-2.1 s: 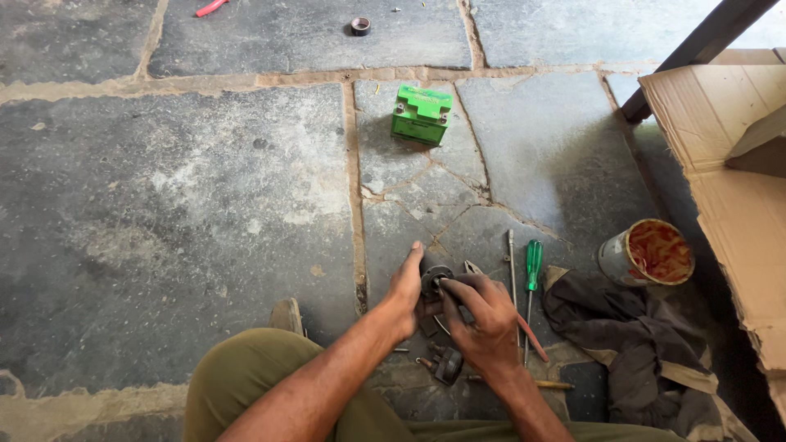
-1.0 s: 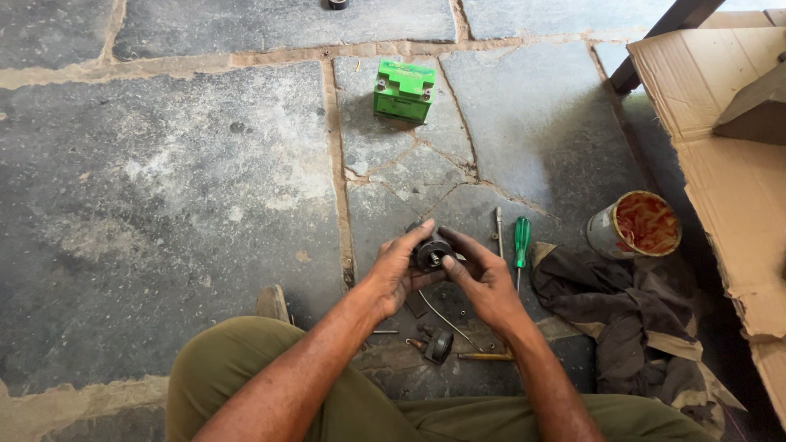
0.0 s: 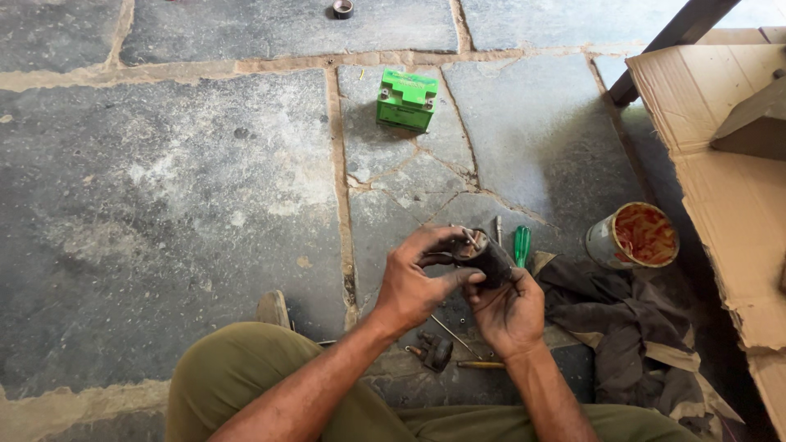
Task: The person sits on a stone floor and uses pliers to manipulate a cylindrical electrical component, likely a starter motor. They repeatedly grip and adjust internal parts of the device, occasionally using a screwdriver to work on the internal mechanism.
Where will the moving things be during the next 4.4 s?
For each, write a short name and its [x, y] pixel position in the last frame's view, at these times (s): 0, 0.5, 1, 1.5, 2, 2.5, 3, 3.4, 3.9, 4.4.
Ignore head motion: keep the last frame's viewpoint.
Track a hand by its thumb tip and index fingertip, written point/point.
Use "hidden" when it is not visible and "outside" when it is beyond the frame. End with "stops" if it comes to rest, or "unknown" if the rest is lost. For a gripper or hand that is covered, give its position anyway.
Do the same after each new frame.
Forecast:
black cylindrical solenoid body: [484, 257] [473, 257] [448, 260] [457, 249] [460, 258] [459, 259] [456, 264] [455, 259] [406, 215] [407, 218]
black end cap with copper terminals: [436, 352] [436, 352] [436, 352] [436, 352] [436, 352] [436, 352] [436, 352] [436, 352] [429, 357] [429, 393]
left hand: [480, 280]/[465, 234] [461, 256]/[446, 234] [434, 237]/[438, 233] [447, 252]/[451, 238] [455, 261]/[456, 242] [456, 263]/[453, 244] [460, 277]/[440, 244] [458, 264]/[425, 234] [393, 209]/[386, 215] [394, 209]/[391, 218]
right hand: [510, 268]/[484, 252] [499, 264]/[476, 250] [481, 268]/[462, 255] [473, 258]/[472, 241] [475, 262]/[474, 245] [473, 268]/[471, 246] [473, 276]/[475, 254] [477, 264]/[487, 243] [428, 371]/[437, 334] [436, 406]/[435, 364]

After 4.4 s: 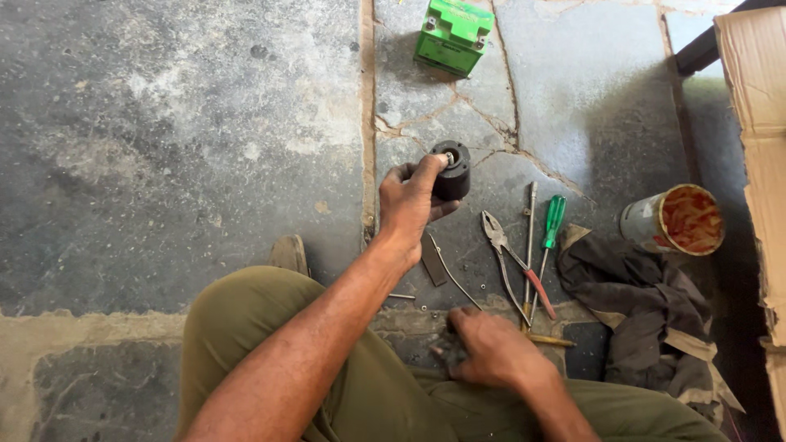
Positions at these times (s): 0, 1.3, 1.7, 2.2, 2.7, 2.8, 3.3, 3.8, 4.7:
black cylindrical solenoid body: [451, 171] [443, 164] [449, 169] [455, 177] [485, 201] [487, 210] [491, 215] [494, 217] [497, 221]
left hand: [440, 159]/[431, 169] [432, 152]/[423, 162] [439, 158]/[429, 166] [448, 167]/[434, 173] [485, 202]/[458, 186] [490, 212]/[457, 189] [496, 226]/[462, 193] [500, 232]/[467, 198] [503, 230]/[468, 202]
right hand: [454, 365]/[456, 324] [528, 248]/[531, 241] [483, 280]/[462, 253] [473, 269]/[474, 260] [516, 235]/[526, 221] [516, 234]/[528, 221] [511, 236]/[519, 220] stops

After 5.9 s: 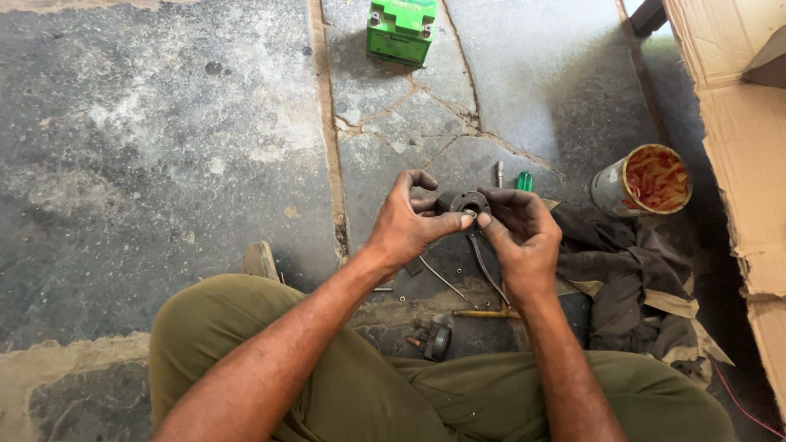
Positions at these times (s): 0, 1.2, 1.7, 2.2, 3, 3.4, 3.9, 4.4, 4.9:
black cylindrical solenoid body: [462, 206] [461, 213] [423, 178] [427, 179] [445, 197] [451, 205] stops
small metal nut: [458, 269] [458, 269] hidden hidden [472, 208] [459, 212] [459, 209] hidden hidden
left hand: [466, 221]/[432, 183] [464, 231]/[438, 204] [425, 185]/[398, 175] [429, 185]/[401, 175] [449, 205]/[416, 189] [454, 217]/[425, 197] [453, 218]/[423, 195] [452, 225]/[424, 200] [459, 225]/[423, 204]
right hand: [484, 217]/[494, 197] [478, 227]/[494, 204] [469, 266]/[461, 257] [468, 275]/[463, 266] [475, 218]/[477, 201] [464, 222]/[463, 200] [466, 221]/[466, 203] [472, 227]/[466, 210] [473, 229]/[475, 210]

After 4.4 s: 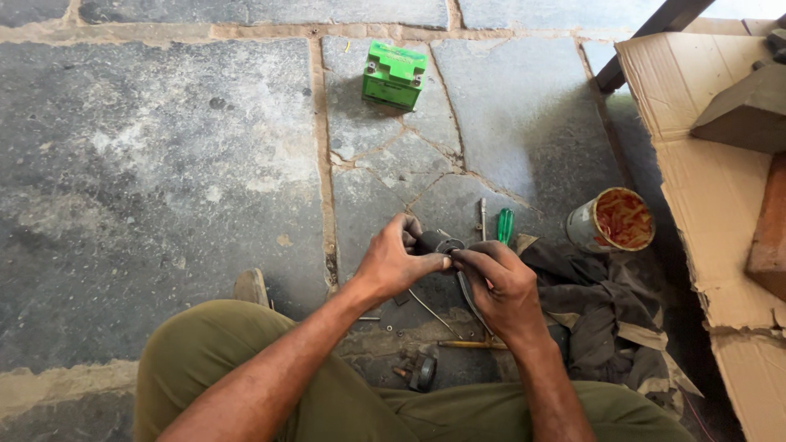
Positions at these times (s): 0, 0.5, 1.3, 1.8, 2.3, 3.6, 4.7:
black cylindrical solenoid body: [438, 247] [443, 247] [452, 238] [456, 232] [454, 226] [469, 237] [412, 249]
left hand: [444, 263]/[417, 238] [451, 263]/[417, 242] [462, 272]/[431, 242] [450, 239]/[423, 229] [454, 249]/[425, 223] [466, 270]/[448, 226] [389, 210]/[404, 226]
right hand: [463, 266]/[458, 250] [464, 267]/[466, 250] [470, 259]/[465, 274] [496, 245]/[479, 254] [464, 260]/[478, 254] [488, 254]/[465, 255] [421, 277]/[433, 263]

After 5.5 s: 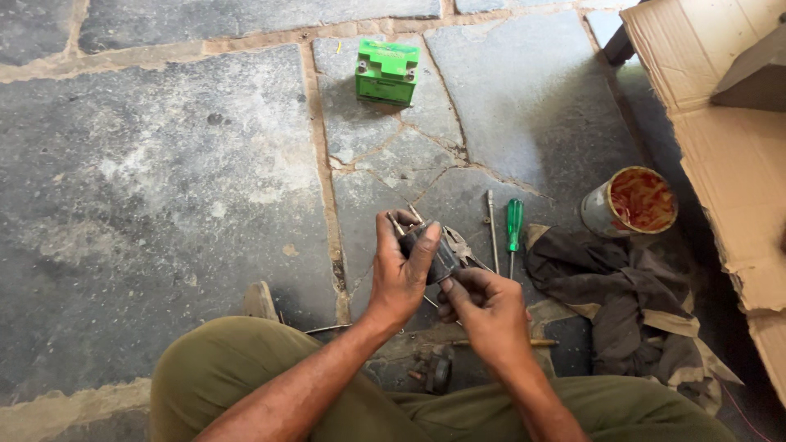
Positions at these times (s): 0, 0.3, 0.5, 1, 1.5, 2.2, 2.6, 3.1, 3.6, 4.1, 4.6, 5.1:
left hand: [434, 230]/[413, 225] [431, 233]/[410, 231] [414, 227]/[405, 235] [405, 221]/[402, 235] [399, 224]/[399, 234] [404, 224]/[404, 243] [400, 227]/[400, 245] [398, 225]/[397, 238] [397, 226]/[396, 241] [416, 231]/[399, 233] [394, 216]/[394, 232] [414, 224]/[399, 234]
right hand: [447, 283]/[444, 282] [445, 287]/[450, 283] [441, 284]/[446, 272] [439, 275]/[445, 265] [437, 279]/[440, 264] [438, 280]/[440, 265] [432, 279]/[436, 266] [436, 276]/[441, 264] [433, 277]/[437, 266] [446, 277]/[438, 282] [440, 272]/[434, 270] [435, 278]/[442, 277]

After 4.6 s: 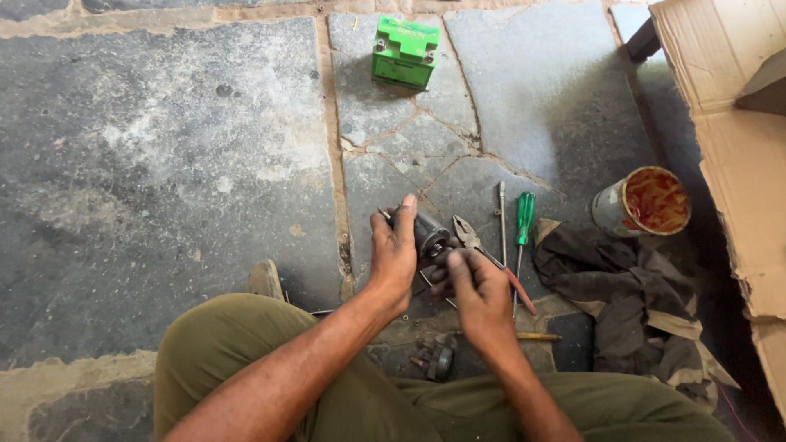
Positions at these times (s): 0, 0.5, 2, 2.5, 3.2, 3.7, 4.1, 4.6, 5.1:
black cylindrical solenoid body: [426, 236] [433, 239] [489, 248] [370, 206] [362, 204] [369, 206] [374, 204] [363, 209] [403, 231]
steel pliers with one red handle: [478, 250] [478, 250] hidden [438, 259] [411, 261] [408, 265] [409, 266] [434, 255] [448, 262]
left hand: [406, 201]/[404, 217] [426, 210]/[408, 219] [489, 214]/[472, 220] [361, 171]/[361, 183] [343, 167]/[342, 183] [354, 167]/[353, 181] [352, 167]/[357, 179] [336, 172]/[357, 188] [402, 192]/[406, 203]

